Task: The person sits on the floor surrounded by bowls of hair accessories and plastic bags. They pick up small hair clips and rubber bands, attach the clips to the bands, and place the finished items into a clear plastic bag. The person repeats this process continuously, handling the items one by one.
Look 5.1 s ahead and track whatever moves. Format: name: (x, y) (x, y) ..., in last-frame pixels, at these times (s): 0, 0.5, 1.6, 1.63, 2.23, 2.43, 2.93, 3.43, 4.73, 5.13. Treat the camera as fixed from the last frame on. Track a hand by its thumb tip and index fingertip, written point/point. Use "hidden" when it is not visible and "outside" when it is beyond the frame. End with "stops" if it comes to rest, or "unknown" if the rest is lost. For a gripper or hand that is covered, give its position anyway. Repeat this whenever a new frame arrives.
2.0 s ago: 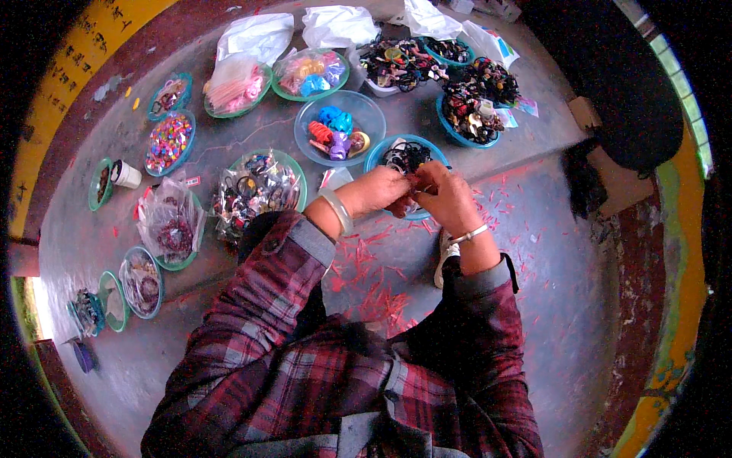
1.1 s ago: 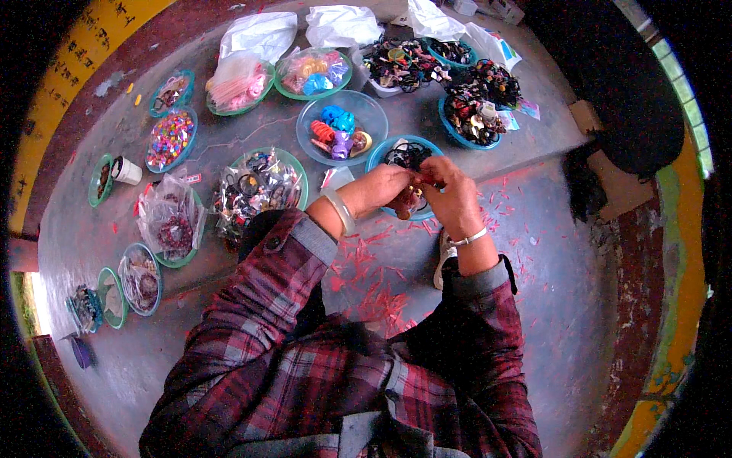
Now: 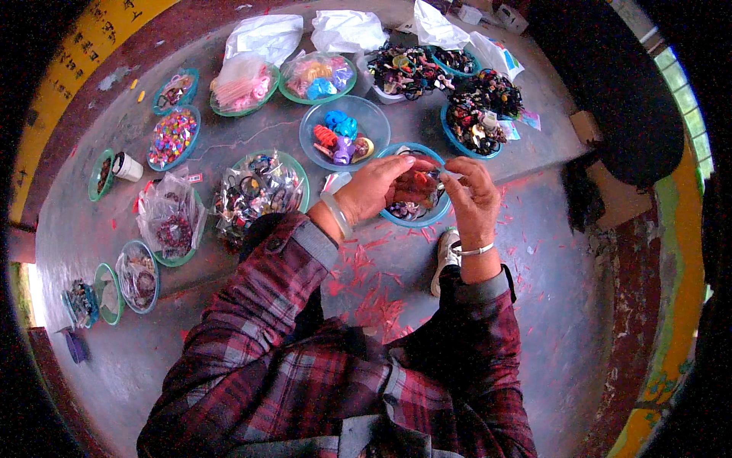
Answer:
left hand: (409, 157)/(431, 166) (415, 165)/(430, 169) (413, 169)/(426, 173) (412, 168)/(425, 171) (416, 178)/(428, 180) (419, 180)/(430, 181) (421, 206)/(429, 200) (417, 185)/(421, 186) (419, 185)/(430, 189) (409, 165)/(422, 169)
right hand: (443, 179)/(449, 169) (430, 184)/(436, 172) (428, 180)/(431, 172) (427, 180)/(430, 171) (426, 182)/(428, 173) (429, 182)/(431, 175) (433, 202)/(430, 194) (432, 193)/(429, 179) (430, 196)/(428, 182) (436, 181)/(440, 166)

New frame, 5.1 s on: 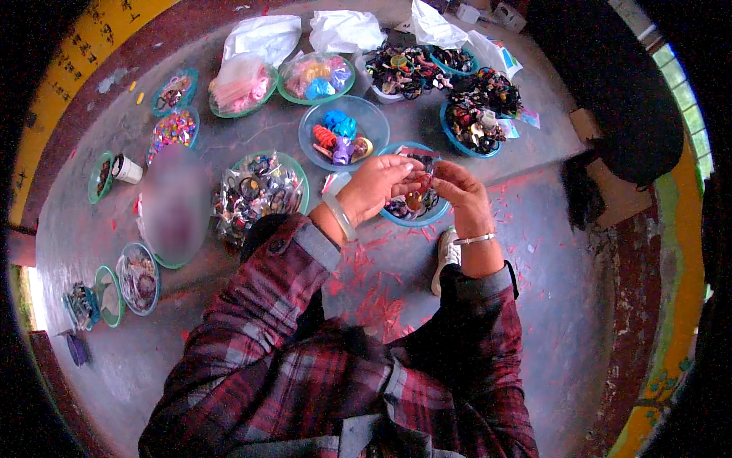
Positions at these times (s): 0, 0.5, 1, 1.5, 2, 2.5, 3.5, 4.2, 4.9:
small clear plastic bag with a hair tie: (419, 177) (419, 178) (422, 179) (419, 176) (426, 181) (425, 183) (416, 191) (416, 195) (414, 198)
left hand: (408, 165)/(421, 168) (412, 168)/(426, 172) (411, 170)/(422, 172) (406, 167)/(416, 171) (408, 167)/(420, 168) (407, 166)/(419, 170) (417, 191)/(425, 184) (415, 199)/(421, 193) (410, 206)/(414, 204)
right hand: (435, 181)/(439, 165) (436, 176)/(433, 172) (435, 183)/(435, 177) (432, 182)/(431, 179) (440, 179)/(435, 177) (443, 177)/(435, 176) (426, 191)/(427, 183) (425, 195)/(427, 195) (422, 201)/(422, 200)

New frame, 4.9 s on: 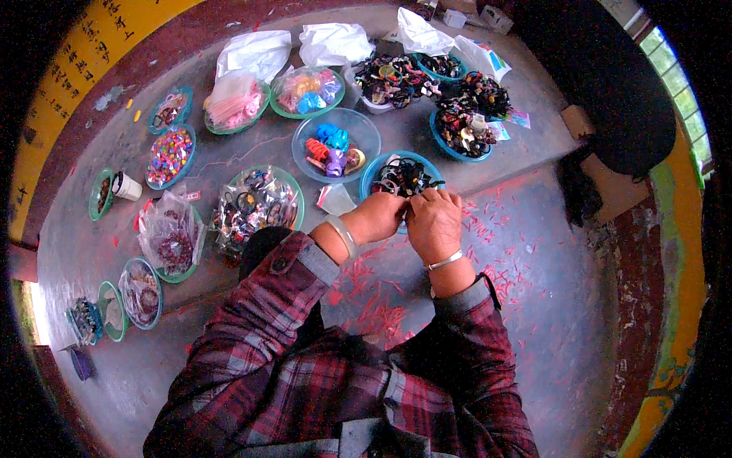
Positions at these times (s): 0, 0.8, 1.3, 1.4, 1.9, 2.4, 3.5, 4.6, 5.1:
left hand: (402, 214)/(407, 212) (406, 216)/(411, 212) (406, 212)/(410, 211) (408, 212)/(413, 210) (410, 192)/(416, 194) (410, 194)/(415, 193) (409, 210)/(416, 207) (413, 196)/(418, 197) (412, 196)/(419, 199)
right hand: (413, 208)/(414, 207) (414, 211)/(418, 209) (414, 212)/(418, 208) (414, 210)/(419, 206) (425, 195)/(429, 188) (420, 199)/(423, 191) (414, 207)/(419, 205) (424, 195)/(425, 190) (421, 198)/(423, 190)

